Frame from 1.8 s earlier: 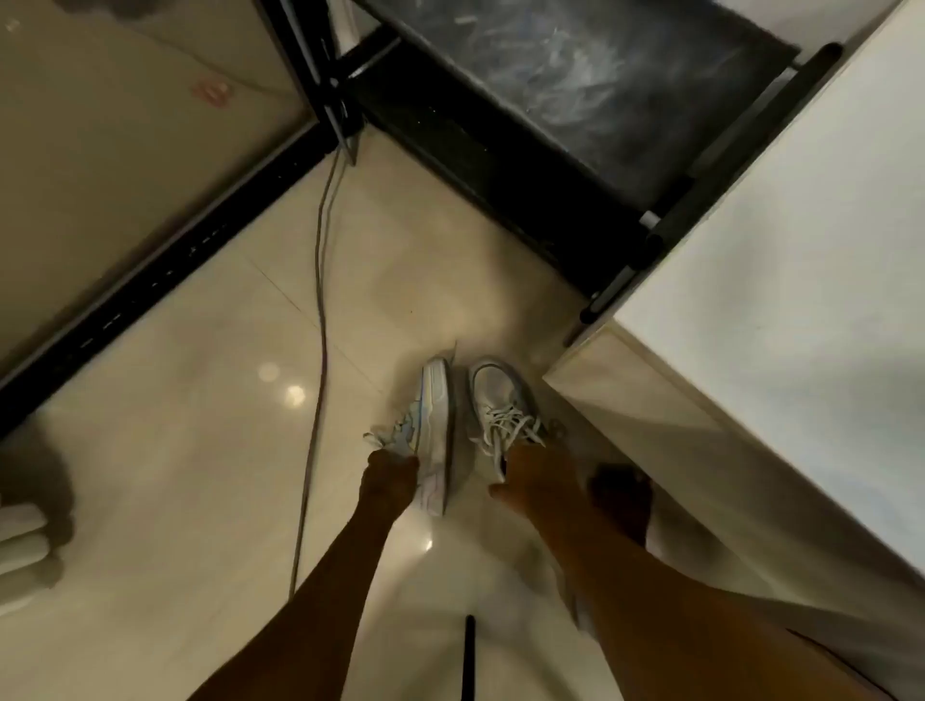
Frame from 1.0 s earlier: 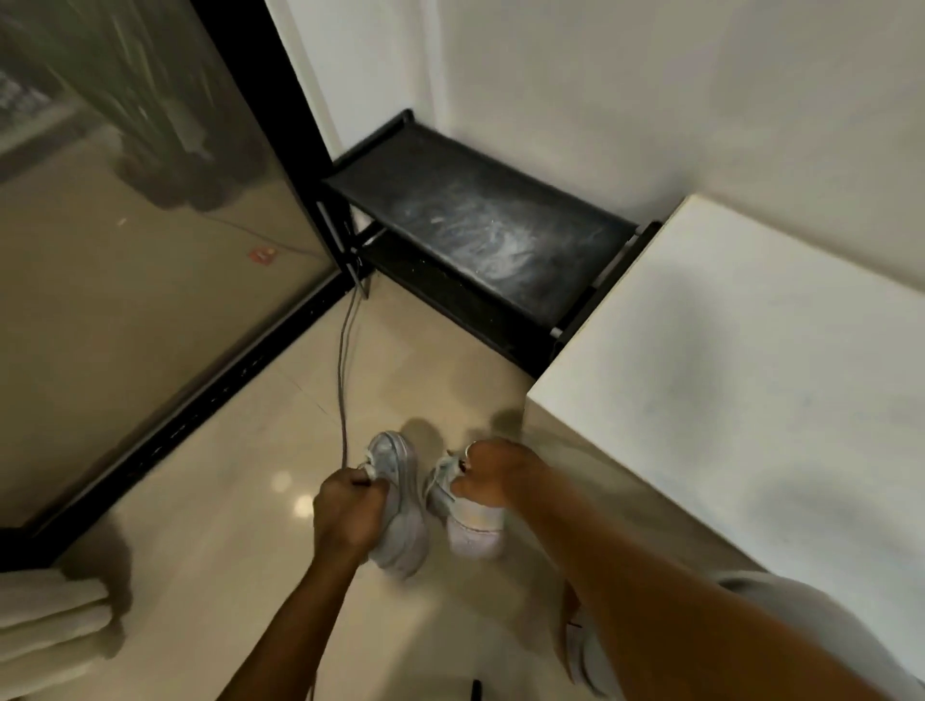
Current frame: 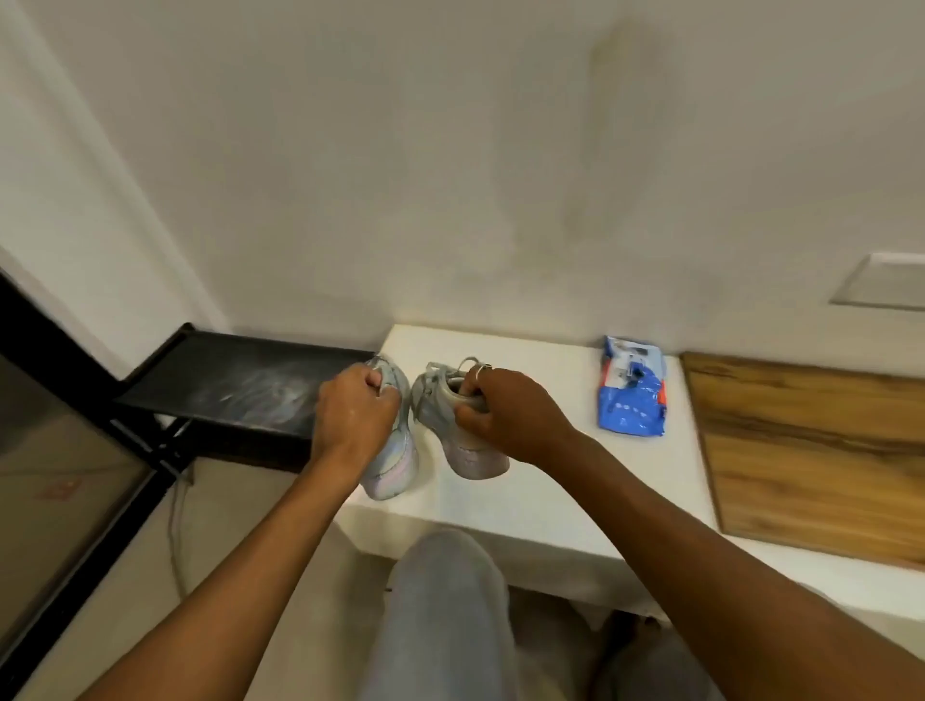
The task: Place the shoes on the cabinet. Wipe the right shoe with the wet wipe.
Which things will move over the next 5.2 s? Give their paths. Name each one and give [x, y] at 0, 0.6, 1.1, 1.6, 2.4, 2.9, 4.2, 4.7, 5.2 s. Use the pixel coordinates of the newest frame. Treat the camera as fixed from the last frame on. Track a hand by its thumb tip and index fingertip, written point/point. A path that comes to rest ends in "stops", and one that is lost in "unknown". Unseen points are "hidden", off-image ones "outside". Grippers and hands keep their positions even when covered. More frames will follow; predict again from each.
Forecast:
grey lace-up sneaker: [387, 434] [477, 421] stops
grey lace-up sneaker: [460, 423] [571, 421] [578, 423] [577, 415] [574, 411] [576, 421] [569, 436] stops
small blue wet wipe: [636, 373] [636, 373] [636, 373] [636, 373] [655, 374] [622, 376] [565, 400] [570, 408] [576, 396]
left hand: [385, 387]/[379, 403] [508, 422]/[505, 428] [566, 428]/[567, 415] [587, 432]/[589, 410] [547, 379]/[571, 380] [544, 410]/[574, 405] stops
right hand: [461, 406]/[474, 409] [557, 450]/[564, 450] [597, 413]/[597, 408] [639, 381]/[632, 377] [648, 368]/[646, 370] [621, 383]/[621, 371] [566, 397]/[565, 393] [569, 405]/[571, 403] [575, 393]/[579, 392]

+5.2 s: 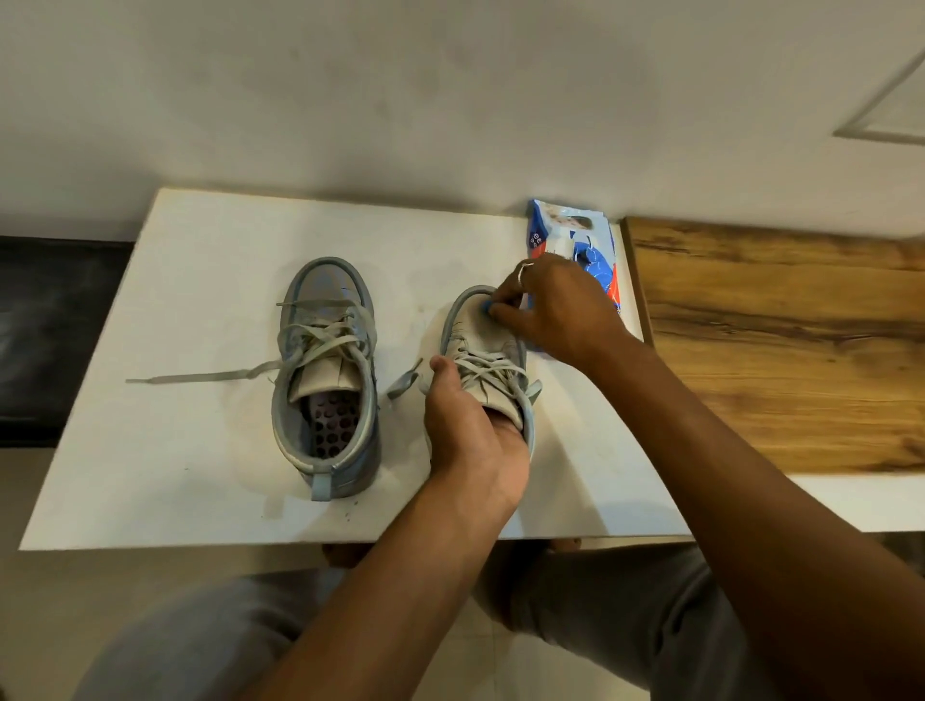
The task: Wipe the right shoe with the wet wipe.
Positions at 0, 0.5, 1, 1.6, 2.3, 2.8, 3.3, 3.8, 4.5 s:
small blue wet wipe: [490, 308] [482, 307] [467, 325] [487, 325] [461, 323] [466, 302] [469, 303] [488, 334] [493, 308]
right hand: [489, 305]/[494, 299] [483, 303]/[483, 300] [471, 320]/[476, 319] [484, 318]/[490, 319] [479, 316]/[458, 310] [476, 293]/[458, 290] [482, 291]/[467, 289] [499, 328]/[495, 320] [507, 300]/[495, 292]

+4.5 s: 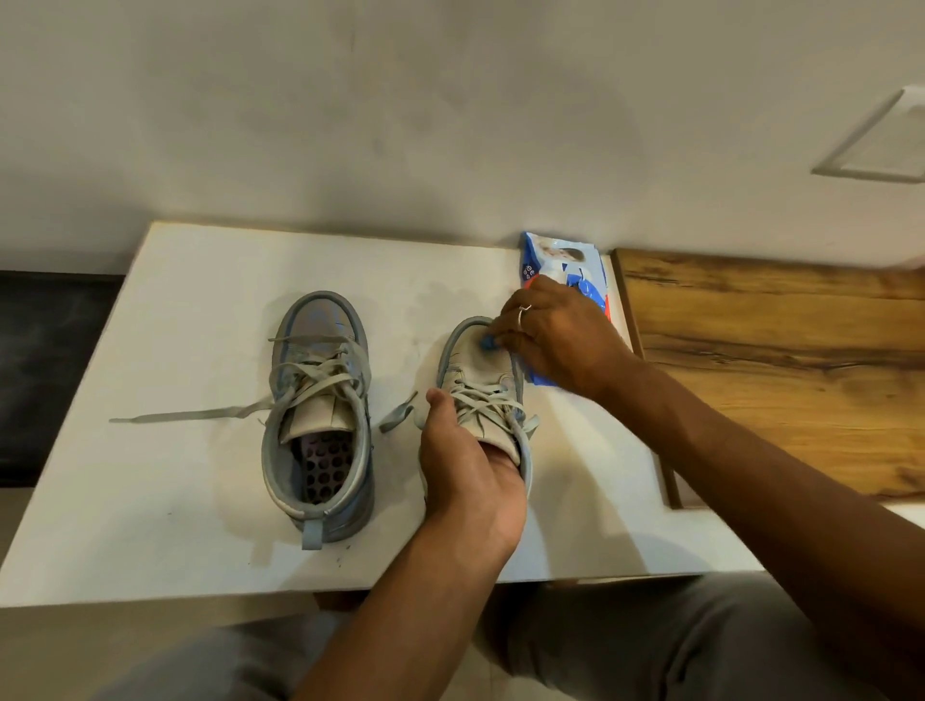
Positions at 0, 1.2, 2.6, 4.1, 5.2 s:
small blue wet wipe: [488, 343] [462, 347] [472, 338] [489, 341] [479, 329]
right hand: [502, 335]/[490, 327] [468, 343]/[461, 337] [486, 329]/[473, 321] [490, 335]/[487, 327] [491, 332]/[483, 322]

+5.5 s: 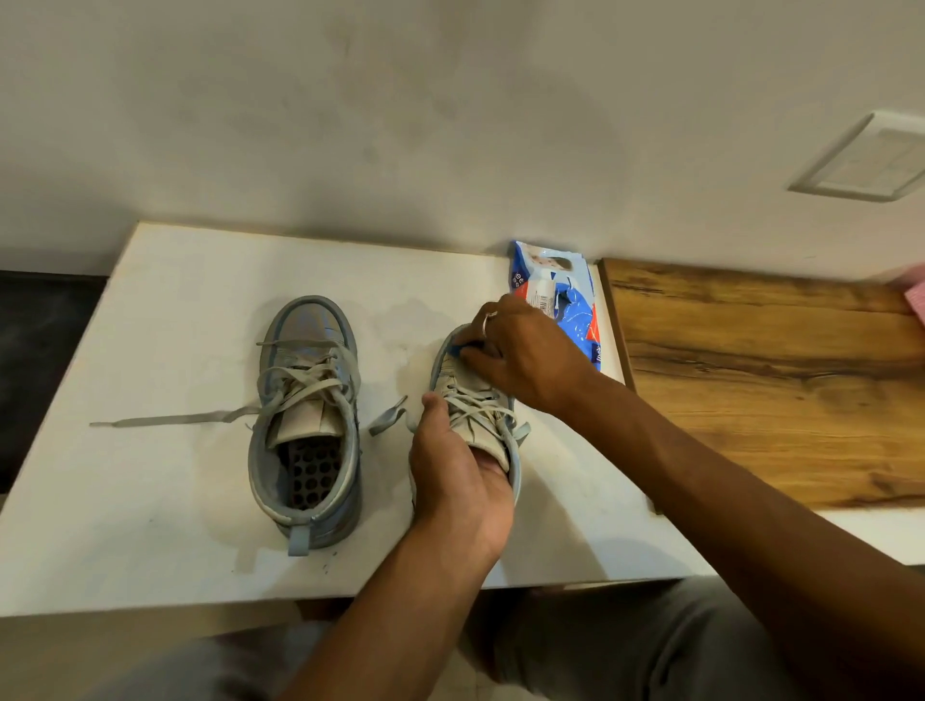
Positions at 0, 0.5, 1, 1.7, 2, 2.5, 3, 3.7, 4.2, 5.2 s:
grey lace-up sneaker: [471, 419] [472, 420] [473, 418] [475, 419] [476, 421] [465, 431] [472, 439] [472, 417] [508, 430] [491, 424]
small blue wet wipe: [457, 350] [471, 367] [486, 343] [490, 343] [507, 342] [493, 392] [498, 397] [501, 397] [514, 377] [497, 401]
left hand: [438, 390]/[471, 375] [436, 391]/[470, 377] [438, 390]/[475, 371] [438, 389]/[474, 372] [439, 388]/[474, 375] [415, 380]/[472, 372] [433, 368]/[492, 373] [540, 401]/[497, 390] [488, 444]/[467, 432] [468, 430]/[502, 390]
right hand: [468, 347]/[453, 341] [483, 367]/[471, 356] [498, 338]/[490, 328] [503, 335]/[493, 325] [517, 342]/[511, 332] [507, 398]/[499, 384] [509, 399]/[501, 392] [516, 402]/[502, 392] [530, 379]/[517, 366] [528, 398]/[501, 391]

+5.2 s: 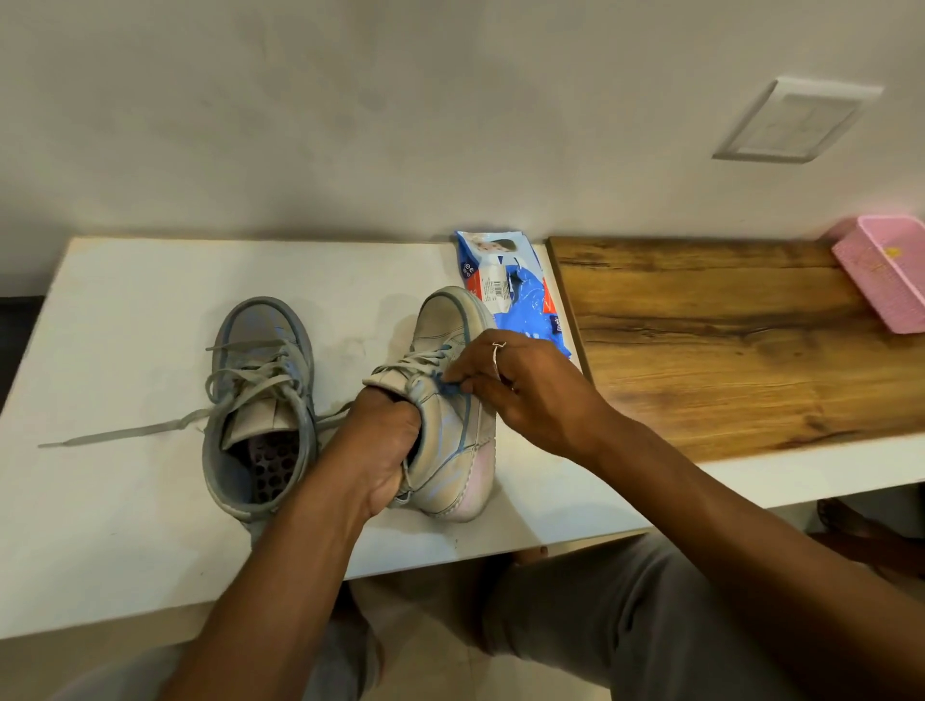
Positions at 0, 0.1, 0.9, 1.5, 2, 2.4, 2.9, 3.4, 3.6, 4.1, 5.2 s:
small blue wet wipe: [447, 382] [463, 374] [449, 369] [442, 393] [456, 340] [453, 339] [453, 325] [450, 350] [461, 329] [451, 343] [479, 298]
left hand: [423, 412]/[452, 370] [437, 412]/[460, 374] [431, 408]/[446, 374] [430, 413]/[446, 374] [443, 405]/[445, 381] [444, 403]/[445, 381] [449, 397]/[445, 381] stops
right hand: [476, 376]/[449, 371] [490, 365]/[460, 367] [466, 373]/[449, 361] [459, 389]/[486, 385] [454, 346]/[454, 318] [448, 344]/[469, 336] [453, 322]/[475, 319] [449, 348]/[474, 339] [461, 318]/[480, 315] [450, 338]/[471, 332] [478, 301]/[487, 280]

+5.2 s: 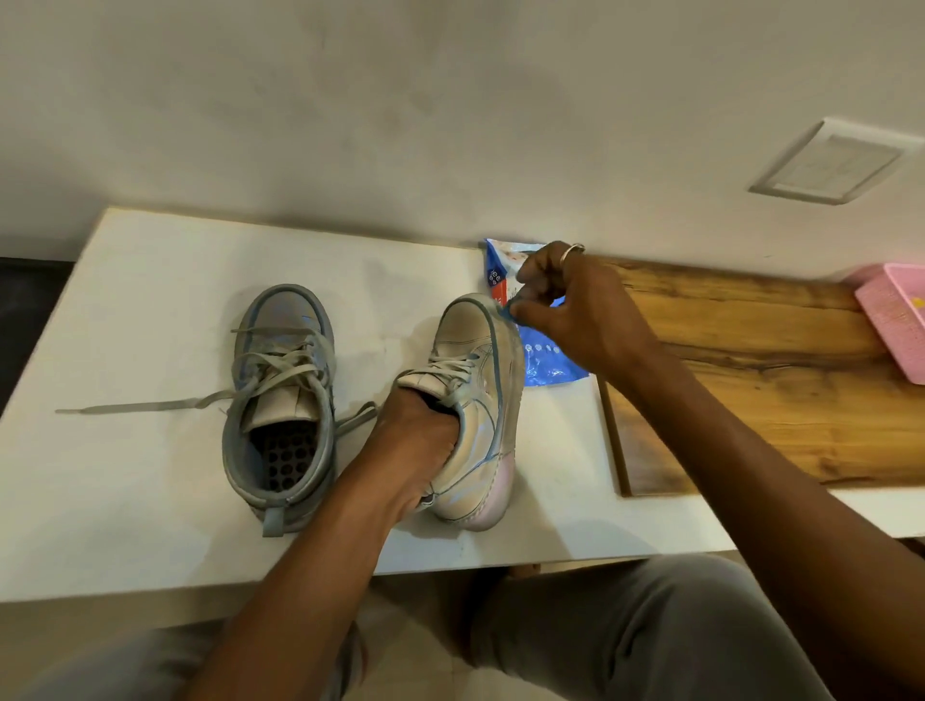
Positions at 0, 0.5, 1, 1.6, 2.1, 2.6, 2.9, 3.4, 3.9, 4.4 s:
small blue wet wipe: [510, 306] [500, 340] [498, 329] [464, 293] [487, 310] [461, 294] [496, 332] [482, 315] [465, 293] [496, 367]
right hand: [509, 310]/[521, 290] [502, 342]/[494, 331] [511, 328]/[494, 319] [477, 281]/[461, 283] [500, 305]/[484, 306] [474, 284]/[457, 286] [512, 329]/[495, 327] [487, 312]/[477, 309] [480, 286]/[463, 287] [504, 364]/[490, 353]

